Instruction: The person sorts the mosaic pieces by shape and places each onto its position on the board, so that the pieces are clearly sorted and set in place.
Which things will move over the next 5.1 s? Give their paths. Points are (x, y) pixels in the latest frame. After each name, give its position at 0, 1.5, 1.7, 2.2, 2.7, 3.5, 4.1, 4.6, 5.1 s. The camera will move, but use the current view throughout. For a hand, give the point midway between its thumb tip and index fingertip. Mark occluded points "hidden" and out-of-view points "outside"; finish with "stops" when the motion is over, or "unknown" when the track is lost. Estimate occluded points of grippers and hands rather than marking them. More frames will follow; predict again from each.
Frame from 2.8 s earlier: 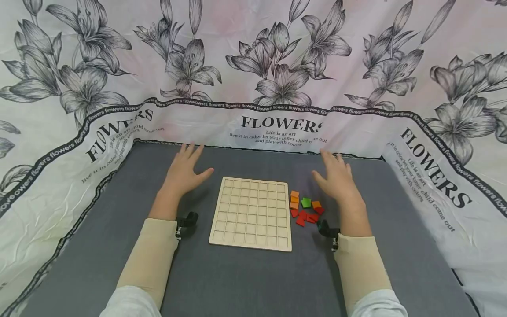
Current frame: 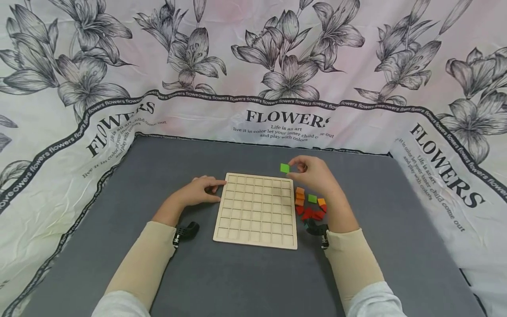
green square tile: (284, 168) (239, 196) stops
pale orange square tile: (300, 191) (300, 191) (300, 191) (300, 191) (300, 191) (300, 191) (300, 191) (301, 190) (304, 175)
right hand: (291, 170) (247, 196) (246, 195) (245, 196) (261, 176) (303, 167) (307, 189) (307, 191) (310, 177)

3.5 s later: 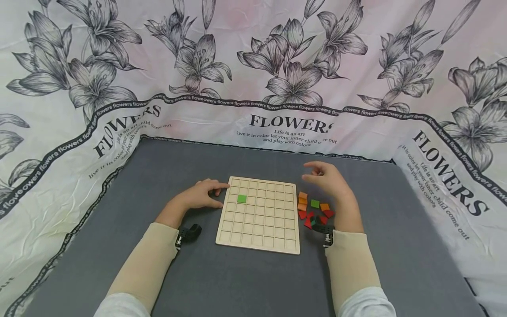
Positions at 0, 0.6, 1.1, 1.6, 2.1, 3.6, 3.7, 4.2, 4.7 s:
pale orange square tile: (303, 195) (303, 195) (303, 195) (306, 179) (299, 172) (251, 197) stops
right hand: (306, 171) (310, 193) (309, 195) (313, 181) (306, 174) (257, 198) (257, 199) (256, 200) (258, 196)

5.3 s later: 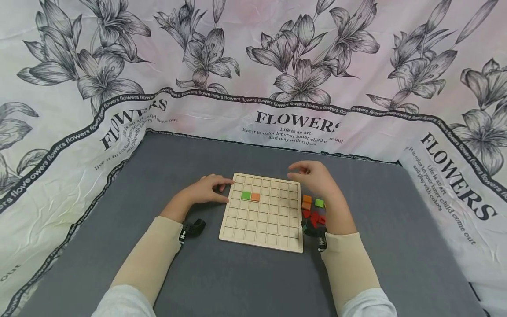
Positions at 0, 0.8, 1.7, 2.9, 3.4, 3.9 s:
bright orange square tile: (307, 199) (307, 199) (311, 188) (273, 188) (266, 200) (265, 198)
right hand: (291, 172) (312, 189) (316, 190) (281, 188) (273, 200) (272, 201)

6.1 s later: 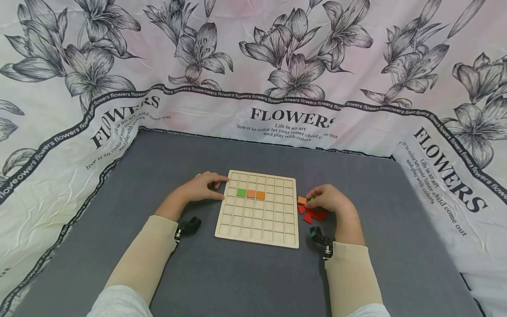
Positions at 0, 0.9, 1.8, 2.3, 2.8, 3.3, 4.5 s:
pale orange square tile: (302, 201) (286, 184) (270, 196) stops
green square tile: (315, 199) (315, 199) (315, 199) (315, 199) (315, 199) (315, 199) (299, 183)
right hand: (309, 202) (292, 185) (277, 197) (277, 196) (300, 183) (318, 194) (304, 184)

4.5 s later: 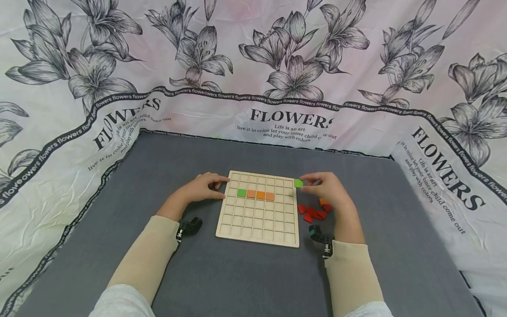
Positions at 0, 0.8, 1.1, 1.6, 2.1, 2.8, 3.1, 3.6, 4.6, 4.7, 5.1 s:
green square tile: (299, 183) (279, 196) stops
bright orange square tile: (323, 202) (323, 202) (323, 202) (323, 202) (323, 202) (323, 202) (324, 201) (324, 202) (306, 185) (301, 186) (290, 198)
right hand: (304, 184) (285, 196) (284, 198) (285, 197) (294, 186) (323, 193) (326, 201) (328, 204) (307, 186) (303, 187) (292, 198)

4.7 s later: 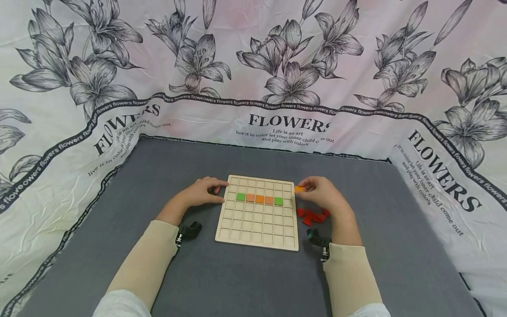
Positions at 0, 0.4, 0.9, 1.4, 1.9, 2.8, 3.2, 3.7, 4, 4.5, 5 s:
bright orange square tile: (299, 189) (289, 201) stops
red mosaic tile: (300, 212) (300, 212) (300, 212) (300, 212) (300, 211) (296, 184) (277, 177) (252, 184) (243, 189) (239, 205) (239, 205)
right hand: (301, 190) (290, 201) (290, 202) (299, 197) (302, 212) (299, 186) (281, 180) (259, 184) (250, 190) (245, 206) (245, 209)

